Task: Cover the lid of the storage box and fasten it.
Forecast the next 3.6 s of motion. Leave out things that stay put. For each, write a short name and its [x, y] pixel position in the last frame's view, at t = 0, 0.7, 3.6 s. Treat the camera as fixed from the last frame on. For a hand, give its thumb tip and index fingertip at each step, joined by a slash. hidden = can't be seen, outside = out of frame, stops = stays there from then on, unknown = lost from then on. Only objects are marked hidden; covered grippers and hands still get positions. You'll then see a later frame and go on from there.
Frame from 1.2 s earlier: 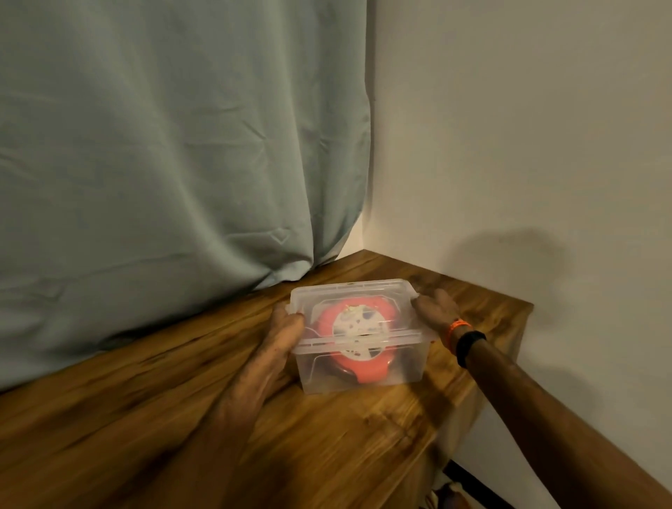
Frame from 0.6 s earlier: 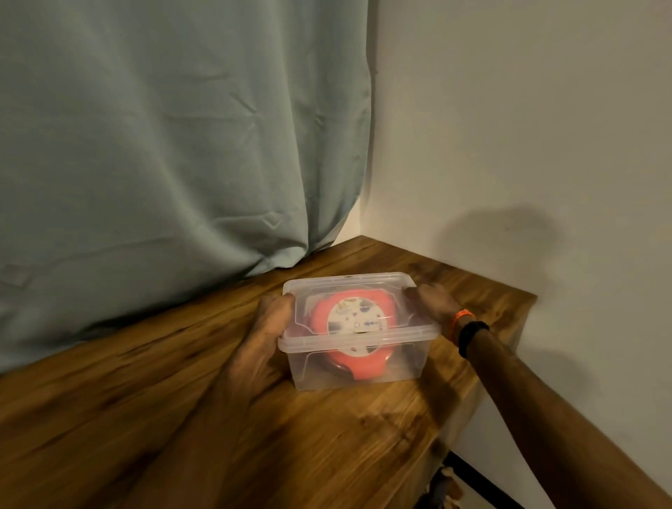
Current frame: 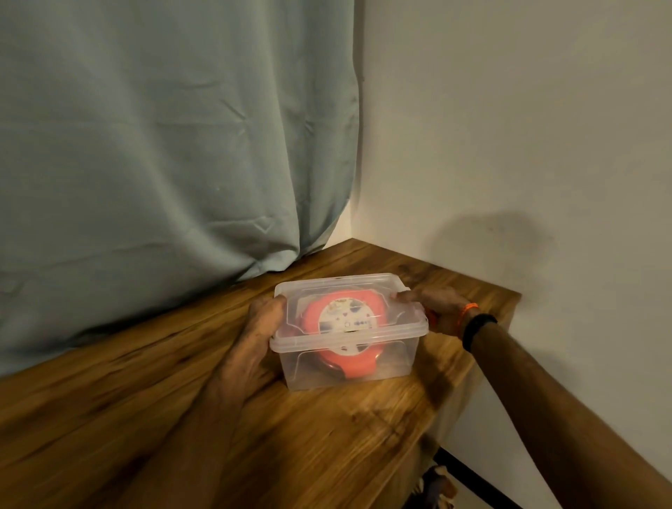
clear plastic box lid: [346, 309] [342, 308] [440, 237]
clear storage box with red latches: [350, 360] [350, 360] [435, 257]
left hand: [283, 297]/[281, 303] [287, 296]/[296, 310] [420, 251]/[417, 226]
right hand: [388, 302]/[394, 301] [405, 288]/[406, 297] [422, 247]/[438, 238]

